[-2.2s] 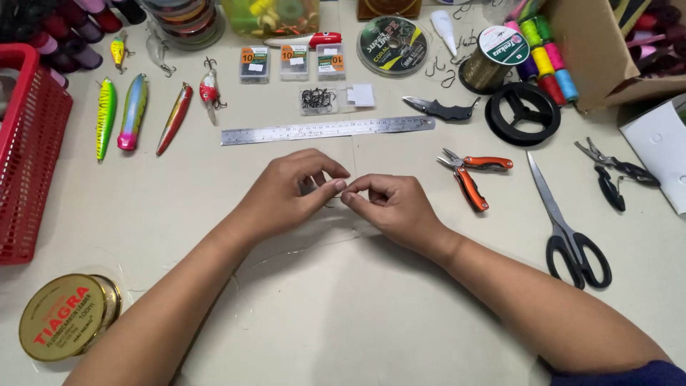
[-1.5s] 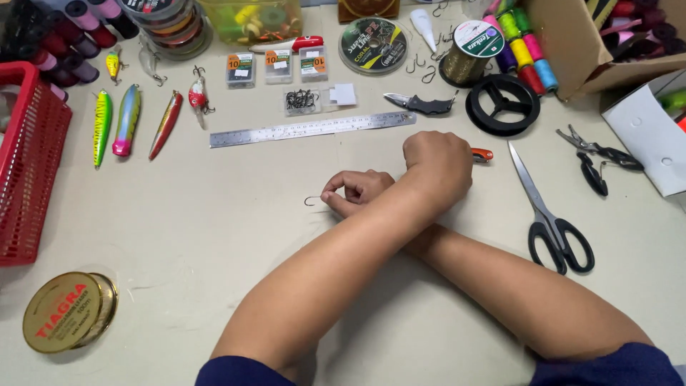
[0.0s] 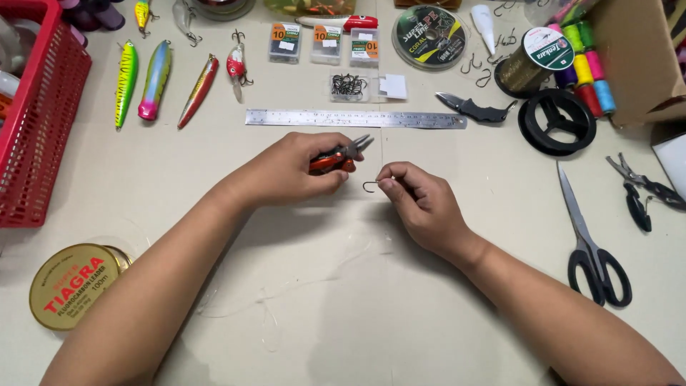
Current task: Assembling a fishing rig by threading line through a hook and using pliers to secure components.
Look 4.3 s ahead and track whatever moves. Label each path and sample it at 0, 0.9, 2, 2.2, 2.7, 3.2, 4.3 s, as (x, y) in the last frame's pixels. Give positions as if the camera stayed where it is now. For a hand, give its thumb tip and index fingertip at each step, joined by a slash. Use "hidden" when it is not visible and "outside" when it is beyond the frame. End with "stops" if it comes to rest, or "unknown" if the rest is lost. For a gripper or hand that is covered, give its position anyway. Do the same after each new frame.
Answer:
orange-handled multitool pliers: (339, 157) (339, 175) (330, 164) (330, 165) (329, 167) (330, 168) (331, 173)
fishing hook tied to clear line: (370, 184) (375, 183) (361, 174) stops
clear knotted fishing line: (300, 289) (322, 295) (328, 291) (325, 292) (326, 293) (324, 291) (323, 288)
left hand: (346, 176)/(358, 158) (333, 190)/(339, 184) (342, 169)/(329, 159) (344, 175)/(329, 161) (343, 176)/(328, 163) (344, 177)/(328, 163) (342, 182)/(328, 166)

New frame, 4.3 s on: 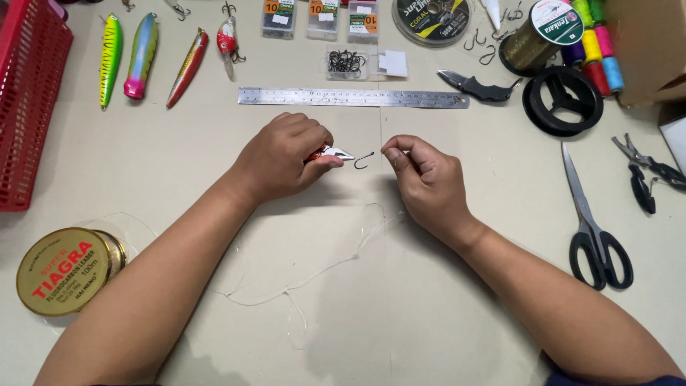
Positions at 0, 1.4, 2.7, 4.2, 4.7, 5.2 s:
orange-handled multitool pliers: (329, 153) (499, 136) (484, 142) stops
black-handled fishing pliers: (645, 169) (645, 169) (645, 169) (534, 123) (382, 163) (380, 160)
fishing hook tied to clear line: (363, 159) (348, 221) (361, 154) (357, 151) (346, 153) (347, 154)
clear knotted fishing line: (322, 272) (359, 272) (326, 270) (314, 252) (307, 253) (308, 252)
left hand: (342, 163)/(326, 147) (492, 143)/(494, 131) (351, 159)/(354, 156) (346, 152)/(349, 162) (343, 149)/(344, 158) (345, 156)/(352, 152)
right hand: (397, 150)/(386, 151) (362, 208)/(363, 201) (386, 159)/(378, 159) (505, 138)/(507, 112) (371, 169)/(390, 143) (369, 167)/(389, 142)

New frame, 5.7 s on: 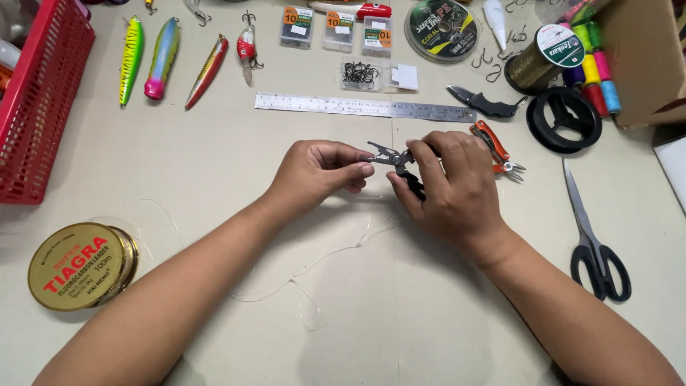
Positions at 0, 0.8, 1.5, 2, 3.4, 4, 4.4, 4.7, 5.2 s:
black-handled fishing pliers: (402, 166) (390, 170) (390, 175) (418, 147) (582, 191) (592, 113) (573, 193) (530, 239) (546, 255)
black-handled scissors: (588, 238) (588, 238) (588, 238) (588, 238) (588, 238) (588, 238) (588, 238) (588, 238) (616, 230)
fishing hook tied to clear line: (371, 161) (369, 163) (371, 166) (379, 161) (387, 175) (391, 179) (386, 172) stops
left hand: (371, 170)/(373, 161) (368, 176)/(368, 162) (368, 181)/(369, 166) (371, 178)/(373, 165) (381, 181)/(383, 178) (380, 182)/(387, 182) (376, 175)/(382, 174) stops
right hand: (391, 170)/(414, 144) (383, 177)/(402, 142) (383, 180)/(403, 148) (412, 158)/(417, 141) (550, 192)/(553, 172) (583, 95)/(528, 89) (543, 202)/(555, 181) (528, 224)/(537, 222) (623, 244)/(611, 226)

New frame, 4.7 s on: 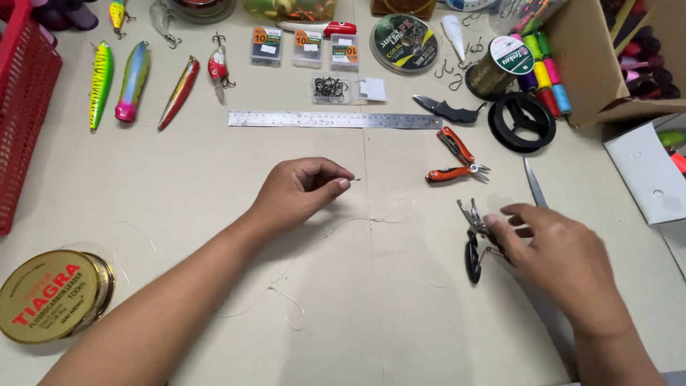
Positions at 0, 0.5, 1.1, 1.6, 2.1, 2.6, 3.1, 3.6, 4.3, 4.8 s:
black-handled fishing pliers: (480, 234) (493, 248) stops
black-handled scissors: (541, 204) (569, 220) (592, 224) stops
fishing hook tied to clear line: (354, 179) (354, 180) (356, 179) (353, 179) (364, 199) (361, 191) (354, 182) (359, 187) (371, 192) (366, 191)
clear knotted fishing line: (300, 252) (300, 253) (303, 255) (299, 259) (295, 258) (294, 261) (293, 259) (291, 259) (288, 290) (285, 294)
left hand: (344, 183)/(350, 183) (344, 183)/(351, 184) (346, 184)/(351, 183) (344, 181)/(351, 182) (353, 198)/(361, 199) (350, 193)/(353, 194) (345, 184)/(348, 187) (349, 189)/(351, 193) (361, 194)/(364, 188) (355, 194)/(354, 192)
right hand: (489, 221)/(500, 219) (578, 234)/(567, 218) (494, 217)/(491, 207) (476, 226)/(484, 212) (454, 203)/(459, 201) (483, 215)/(501, 214) (471, 235)/(487, 214) (460, 239)/(469, 221) (419, 203)/(410, 181) (379, 193)/(375, 193)

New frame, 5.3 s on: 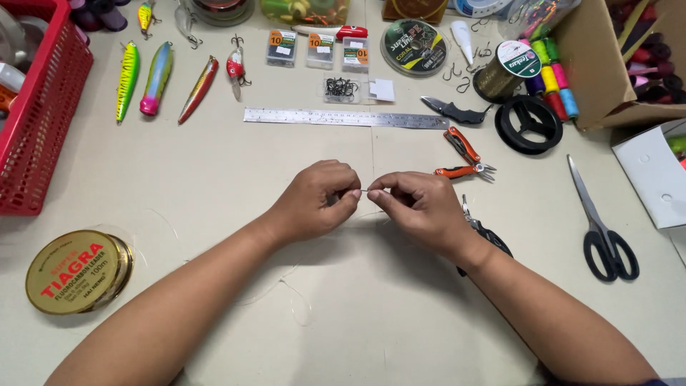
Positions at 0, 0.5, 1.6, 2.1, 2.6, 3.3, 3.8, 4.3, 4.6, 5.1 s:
orange-handled multitool pliers: (465, 160) (465, 160) (465, 160) (465, 160) (475, 161) (280, 132) (213, 155) (205, 161) stops
black-handled fishing pliers: (479, 232) (479, 232) (479, 232) (479, 232) (479, 232) (479, 232) (479, 232) (479, 232) (479, 232) (488, 187)
fishing hook tied to clear line: (363, 191) (358, 189) (364, 189) (374, 190) (371, 213) (369, 214) (379, 187) (390, 177) (374, 163) (370, 163)
clear knotted fishing line: (286, 276) (283, 274) (288, 275) (295, 275) hidden hidden (326, 233) (311, 248) (299, 252) (295, 249)
left hand: (357, 191)/(349, 204) (350, 189)/(339, 204) (358, 189)/(352, 204) (368, 171)/(373, 162) (463, 178)/(456, 168) (288, 172)/(272, 163) (235, 176)/(198, 188) (383, 178)/(383, 183) (369, 166)/(367, 174) (364, 165)/(368, 166)
right hand: (374, 192)/(369, 192) (371, 192)/(367, 191) (380, 194)/(374, 192) (391, 193)/(386, 192) (387, 212)/(390, 214) (390, 213)/(384, 215) (398, 187)/(395, 191) (404, 176)/(400, 172) (458, 220)/(466, 194) (473, 188)/(479, 177)

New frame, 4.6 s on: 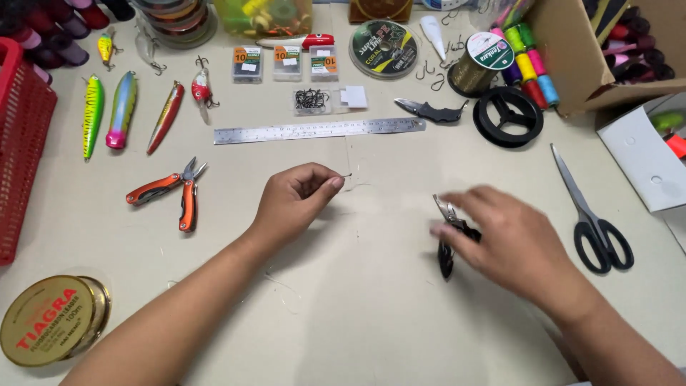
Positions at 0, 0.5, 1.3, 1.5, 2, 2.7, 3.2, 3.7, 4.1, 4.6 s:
black-handled fishing pliers: (452, 229) (465, 190) (441, 211) (441, 211) (441, 211) (441, 211) (441, 211) (441, 211) (451, 203) (475, 172)
fishing hook tied to clear line: (346, 176) (337, 178) (335, 182) (332, 179) (340, 165) (455, 110) (453, 134) (430, 155) (401, 180) (401, 180)
clear knotted fishing line: (273, 277) (269, 274) (285, 268) (277, 273) (271, 281) (265, 267) (343, 194) (365, 196) (367, 205) (363, 200)
left hand: (339, 181)/(338, 189) (333, 181)/(338, 181) (332, 181)/(335, 181) (329, 178)/(330, 176) (315, 173)/(329, 155) (335, 196)/(343, 193) (289, 161)/(300, 162) (314, 184)/(318, 188) (319, 175)/(320, 184) (323, 169)/(328, 184)
right hand: (434, 230)/(442, 200) (449, 193)/(456, 180) (361, 181)/(354, 180) (351, 182)/(343, 161) (366, 168)/(358, 163) (464, 104)/(462, 105) (451, 142)/(452, 142) (429, 166)/(424, 164) (440, 204)/(477, 187) (500, 143)/(471, 157)

